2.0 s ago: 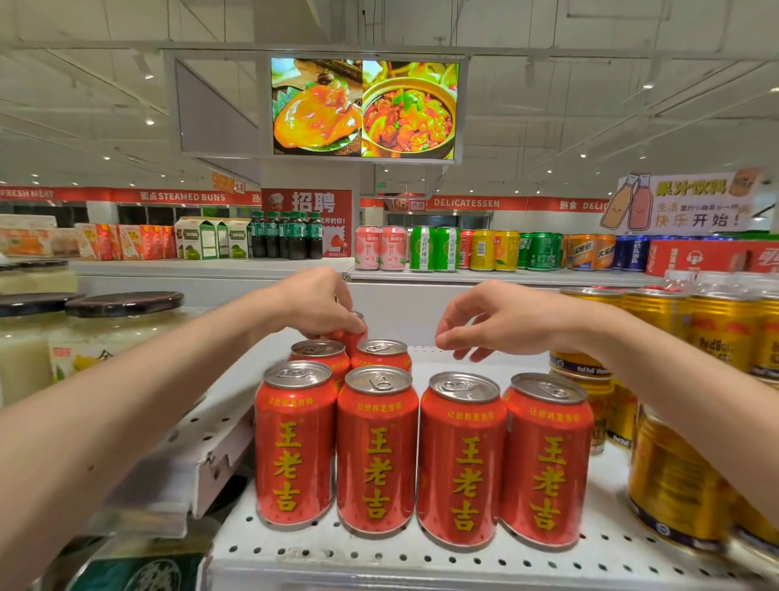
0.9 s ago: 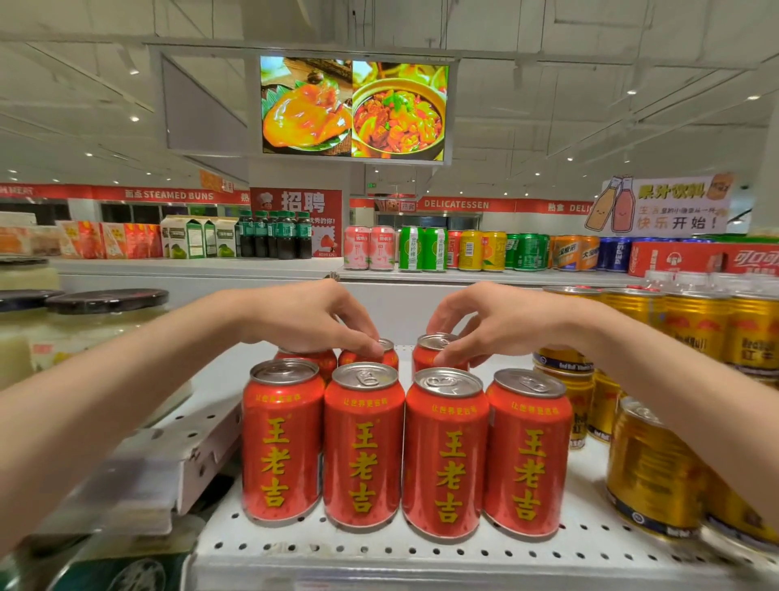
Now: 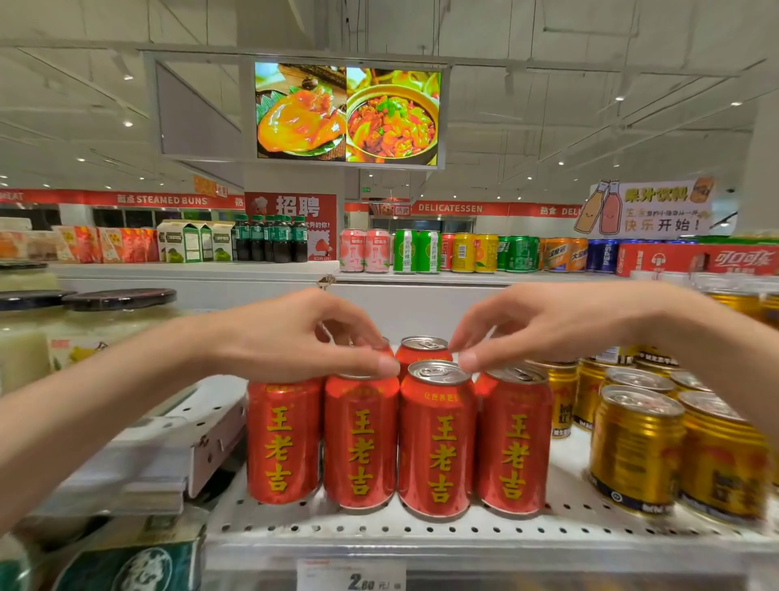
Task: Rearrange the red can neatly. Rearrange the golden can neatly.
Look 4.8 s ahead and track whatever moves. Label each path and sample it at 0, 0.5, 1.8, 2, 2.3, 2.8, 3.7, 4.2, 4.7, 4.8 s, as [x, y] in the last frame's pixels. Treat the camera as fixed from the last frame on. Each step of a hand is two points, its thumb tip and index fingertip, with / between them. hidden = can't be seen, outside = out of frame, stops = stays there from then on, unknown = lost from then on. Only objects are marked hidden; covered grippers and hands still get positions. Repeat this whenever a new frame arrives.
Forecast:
golden Red Bull can: [721, 461] [721, 461] [721, 461] [721, 461] [721, 461] [721, 461] [724, 458] [736, 456] [631, 349] [616, 350]
left hand: [399, 362]/[392, 357] [388, 413]/[393, 352] outside outside outside [777, 520]/[732, 457] [706, 452]/[636, 378] [688, 443]/[600, 373] [669, 453]/[568, 372] [665, 456]/[565, 374]
right hand: [463, 365]/[446, 354] [469, 427]/[444, 370] outside outside outside outside [762, 454]/[697, 399] [772, 455]/[705, 390] [663, 330]/[630, 295] [643, 333]/[611, 298]

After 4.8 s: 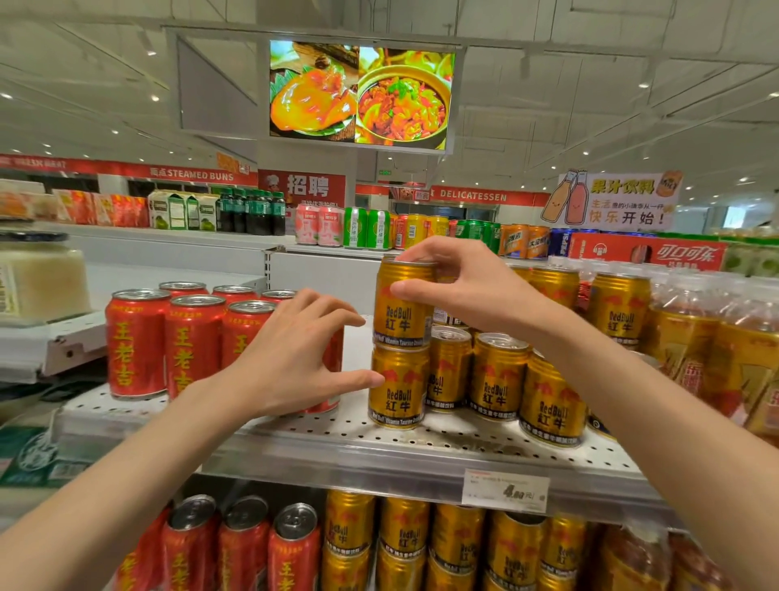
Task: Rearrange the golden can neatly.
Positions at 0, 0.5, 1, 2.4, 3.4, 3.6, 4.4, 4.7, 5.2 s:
golden Red Bull can: [447, 368] [447, 368] [454, 373] [452, 385] [461, 383] [470, 383] [459, 385] stops
golden Red Bull can: [498, 377] [498, 377] [498, 377] [498, 377] [516, 387] [517, 385] [519, 390] stops
golden Red Bull can: [555, 398] [555, 398] [555, 398] [555, 398] [555, 398] [577, 401] stops
golden Red Bull can: [627, 400] [627, 400] [627, 400] [627, 400] [627, 400] [627, 400] [644, 399] [639, 398] [651, 404]
left hand: [387, 376]/[369, 320] [375, 366]/[362, 312] [425, 395]/[374, 297] [401, 392]/[381, 303] [461, 401]/[458, 346] [492, 393]/[479, 336] [564, 394]/[543, 339] [606, 397]/[584, 351] [608, 396]/[588, 346]
right hand: [392, 283]/[395, 258] [441, 260]/[434, 243] [431, 361]/[453, 338] [483, 346]/[480, 322] [510, 379]/[520, 355] [547, 377]/[535, 331] [619, 354]/[608, 320] [615, 383]/[615, 356] [632, 393]/[625, 357]

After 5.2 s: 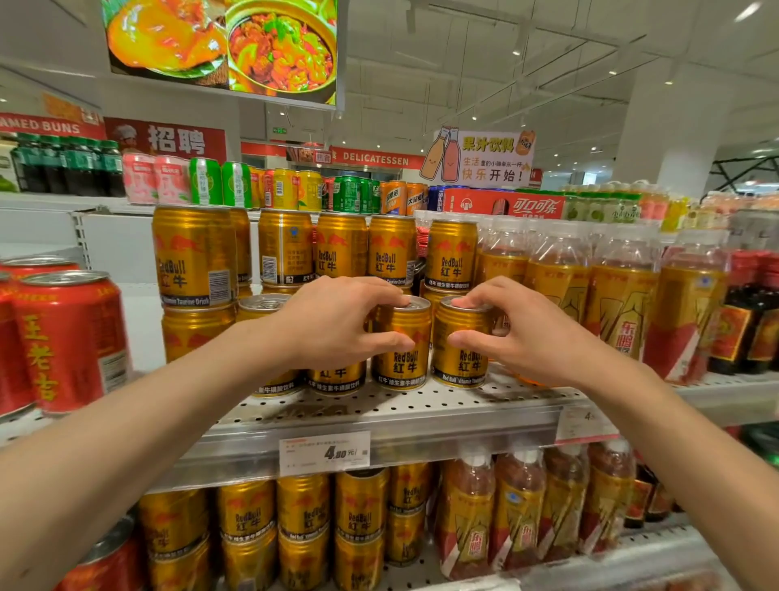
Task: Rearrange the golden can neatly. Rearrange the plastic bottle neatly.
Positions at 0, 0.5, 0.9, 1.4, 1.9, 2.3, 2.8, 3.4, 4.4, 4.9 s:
golden Red Bull can: [198, 341] [198, 341] [198, 341] [201, 350] [201, 351] [205, 351] [206, 353] [198, 351] [222, 348] [222, 348]
golden Red Bull can: [336, 353] [336, 353] [330, 345] [338, 346] [333, 350] [340, 345] [344, 334] stops
left hand: [423, 340]/[416, 292] [400, 324]/[400, 271] [224, 346]/[202, 301] [223, 343]/[173, 269] [225, 344]/[185, 271] [227, 358]/[195, 277] [226, 357]/[192, 277] [222, 363]/[181, 282] outside/[365, 548] [564, 492]/[563, 463]
right hand: [448, 334]/[450, 300] [435, 326]/[441, 284] [315, 330]/[329, 287] [306, 335]/[320, 292] [261, 333]/[275, 295] [315, 342]/[320, 289] [406, 333]/[440, 274] [409, 366]/[445, 292] outside/[554, 590] [684, 493]/[676, 495]

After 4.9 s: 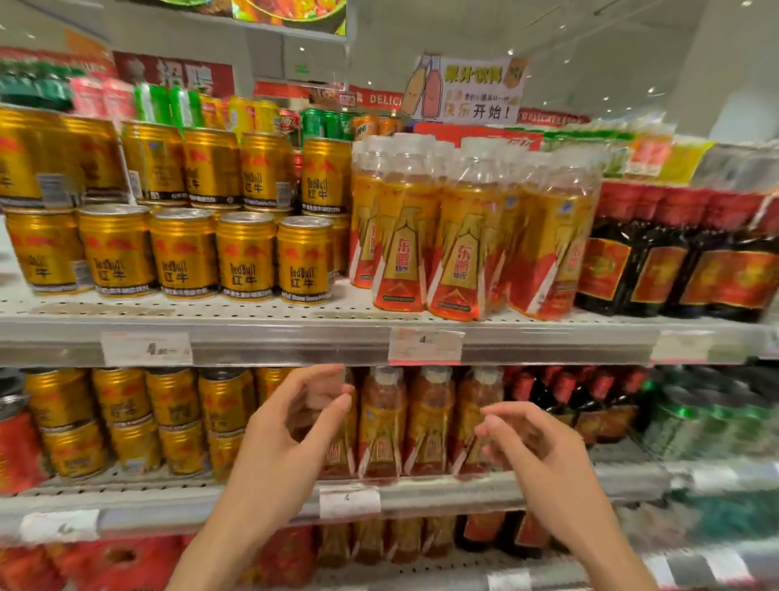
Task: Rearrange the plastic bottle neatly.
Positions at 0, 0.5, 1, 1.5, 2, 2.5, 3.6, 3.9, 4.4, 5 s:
plastic bottle of amber energy drink: [405, 227] [405, 227] [404, 234] [381, 233] stops
plastic bottle of amber energy drink: [467, 232] [467, 232] [466, 240] [465, 239] [462, 238] [438, 235] [444, 232] stops
left hand: [345, 401]/[348, 376] [383, 250]/[358, 174] [426, 220]/[394, 147] [407, 224]/[377, 162] [400, 225]/[376, 172] [397, 226]/[380, 164] [477, 188]/[469, 119] [476, 195]/[468, 126] stops
right hand: [489, 418]/[481, 419] [462, 259]/[490, 230] [451, 245]/[501, 196] [453, 243]/[498, 198] [452, 241]/[493, 203] [435, 243]/[471, 201] [503, 156]/[506, 116] [489, 207]/[478, 142] [479, 205]/[486, 156] [533, 186]/[560, 124]

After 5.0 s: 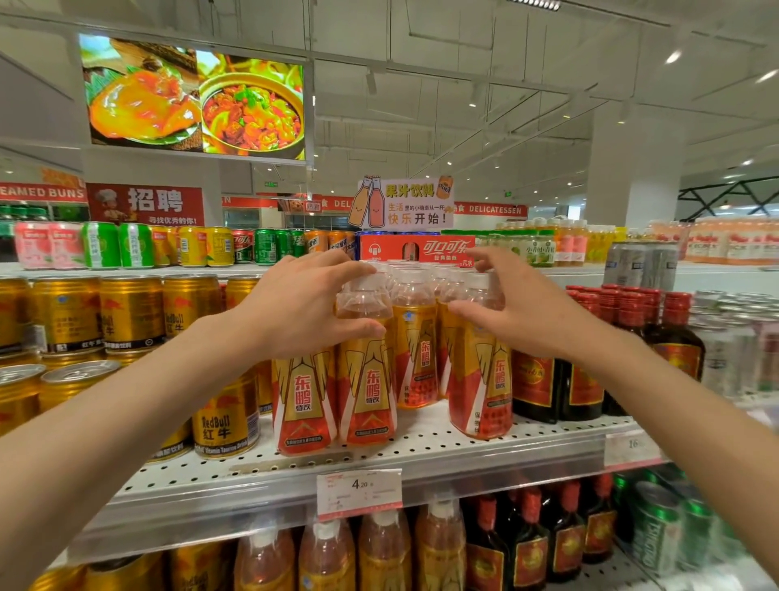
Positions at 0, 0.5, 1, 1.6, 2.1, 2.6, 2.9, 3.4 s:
plastic bottle of amber energy drink: [481, 356] [440, 353] [421, 356] [419, 357] [422, 356] [425, 354] stops
left hand: [392, 324]/[381, 258] [390, 322]/[377, 257] [389, 324]/[376, 259] [308, 358]/[249, 274] [334, 391]/[284, 330] [334, 385]/[280, 329] [337, 387]/[277, 330] [343, 399]/[275, 332]
right hand: [447, 306]/[464, 247] [418, 328]/[449, 258] [416, 351]/[434, 298] [412, 375]/[443, 320] [411, 378]/[447, 338] [415, 376]/[449, 338] [411, 374]/[452, 337] [412, 388]/[464, 332]

